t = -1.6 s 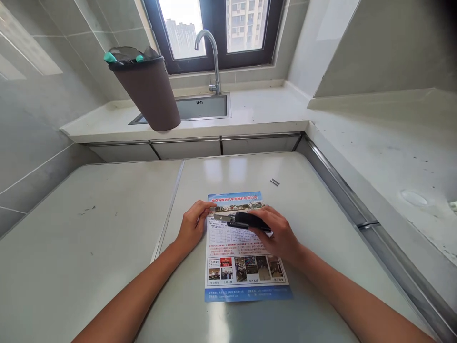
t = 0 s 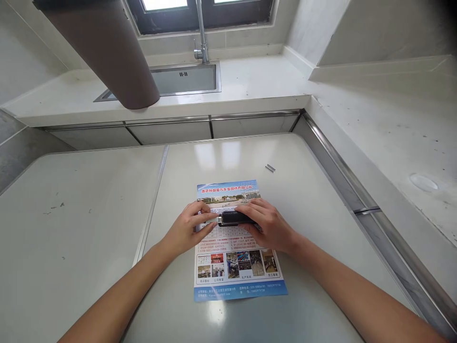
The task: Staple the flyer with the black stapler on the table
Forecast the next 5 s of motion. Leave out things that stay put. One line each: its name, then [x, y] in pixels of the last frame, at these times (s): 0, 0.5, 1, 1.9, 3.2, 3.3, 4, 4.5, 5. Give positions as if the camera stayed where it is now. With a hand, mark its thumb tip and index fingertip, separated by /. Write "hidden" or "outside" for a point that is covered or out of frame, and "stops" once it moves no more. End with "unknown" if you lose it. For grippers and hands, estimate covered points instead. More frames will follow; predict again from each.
black stapler with orange button: [238, 218] [244, 219] [232, 230] [270, 183] [262, 194] stops
blue and white printed flyer: [234, 239] [234, 239] [234, 239] [224, 249] [215, 242] stops
left hand: [214, 224]/[221, 217] [207, 226]/[215, 226] [214, 224]/[215, 211] [197, 204]/[201, 199] [195, 201]/[195, 192] stops
right hand: [243, 222]/[233, 212] [248, 223]/[240, 213] [240, 234]/[229, 223] [274, 186]/[271, 177] [269, 197]/[252, 187] [269, 196]/[252, 186] [267, 197]/[247, 188] [271, 202]/[245, 189] [268, 204]/[243, 186]

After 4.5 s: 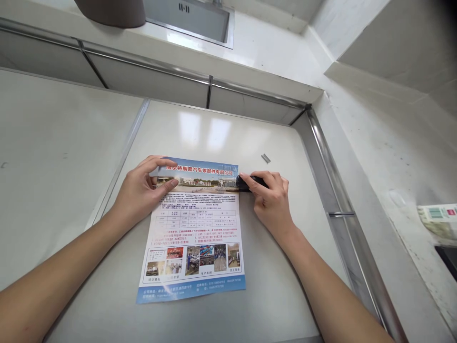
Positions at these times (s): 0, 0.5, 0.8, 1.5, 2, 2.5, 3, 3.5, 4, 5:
black stapler with orange button: [251, 184] [252, 183] [261, 172] [204, 215] [259, 213] [266, 216] [266, 216] [266, 216] [195, 205] [169, 200]
blue and white printed flyer: [194, 226] [195, 228] [195, 229] [199, 233] [254, 228] [256, 229] [256, 229] [256, 229] [181, 221] [155, 215]
pair of staple strips: [266, 158] [266, 158] [266, 158] [266, 158] [266, 158] [266, 158] [266, 158] [229, 149] [191, 140] [165, 135]
left hand: [179, 180]/[178, 168] [179, 179]/[179, 168] [178, 179]/[179, 168] [179, 181]/[178, 168] [174, 176]/[173, 169] [161, 163]/[153, 177] [80, 137]/[63, 161] [71, 133]/[60, 158] [32, 171]/[58, 174] [52, 165]/[60, 180]
right hand: [262, 193]/[240, 174] [259, 194]/[239, 171] [271, 182]/[264, 158] [219, 223]/[208, 213] [272, 227]/[267, 222] [274, 188]/[272, 184] [273, 175]/[269, 169] [254, 184]/[261, 158] [184, 174]/[188, 146] [197, 177]/[184, 166]

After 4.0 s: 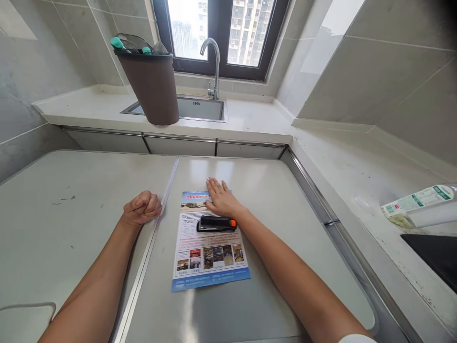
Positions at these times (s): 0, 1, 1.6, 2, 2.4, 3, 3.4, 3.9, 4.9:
black stapler with orange button: [216, 225] [199, 221] [199, 221] [199, 221] [199, 221] [199, 221] [198, 221] [222, 216] [231, 218]
blue and white printed flyer: [207, 238] [190, 232] [190, 232] [190, 232] [189, 234] [188, 237] [187, 238] [217, 235] [236, 243]
pair of staple strips: [209, 179] [191, 178] stops
left hand: [139, 203]/[137, 207] [150, 198]/[142, 209] [160, 194]/[146, 206] [171, 187]/[159, 200] [173, 188]/[162, 200] [176, 193]/[164, 206] [177, 195]/[165, 207] [171, 189]/[164, 204] [220, 235]/[221, 227]
right hand: [207, 202]/[208, 183] [216, 203]/[207, 196] [289, 198]/[288, 201] [291, 199]/[291, 202] [291, 199]/[290, 202] [292, 199]/[289, 202] [217, 217]/[219, 200] [224, 230]/[224, 223] [234, 234]/[231, 216]

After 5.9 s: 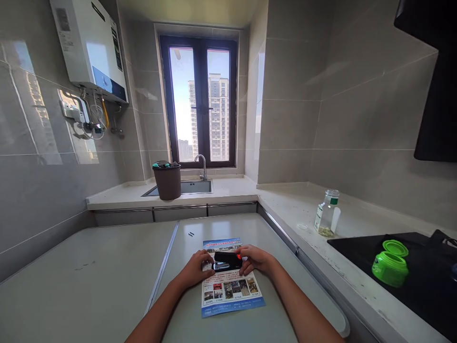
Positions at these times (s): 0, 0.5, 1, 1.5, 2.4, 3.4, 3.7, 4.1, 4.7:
black stapler with orange button: [227, 261] [227, 260] [226, 259] [225, 251] [220, 252] [226, 254] [226, 258] stops
left hand: [213, 273]/[214, 265] [212, 274]/[213, 260] [213, 268]/[213, 263] [203, 242]/[206, 243] [204, 250]/[210, 247] [200, 243]/[199, 243] [205, 245]/[204, 243] [213, 254]/[208, 253] [215, 256]/[209, 255]
right hand: [238, 257]/[234, 255] [238, 257]/[234, 254] [226, 270]/[223, 255] [229, 257]/[221, 245] [228, 252]/[219, 253] [226, 262]/[226, 255] [225, 266]/[225, 261] [219, 261]/[216, 250] [221, 254]/[220, 253]

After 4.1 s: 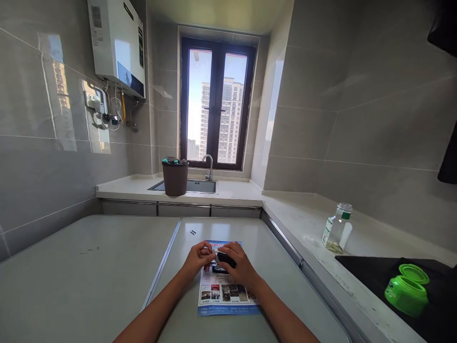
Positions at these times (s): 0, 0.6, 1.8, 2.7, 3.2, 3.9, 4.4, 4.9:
pair of staple strips: [193, 232] [193, 232] [193, 232] [193, 231] [192, 249] [211, 249] [211, 251] hidden
left hand: [215, 255]/[209, 253] [217, 257]/[211, 256] [213, 248]/[208, 251] [186, 241]/[194, 233] [188, 251]/[192, 251] [207, 253]/[211, 248] [209, 254]/[211, 252] [210, 263]/[212, 260]
right hand: [221, 262]/[218, 251] [224, 256]/[222, 254] [256, 249]/[250, 245] [252, 249]/[248, 245] [250, 250]/[246, 246] [227, 251]/[226, 257] [228, 249]/[227, 258] [227, 250]/[230, 261]

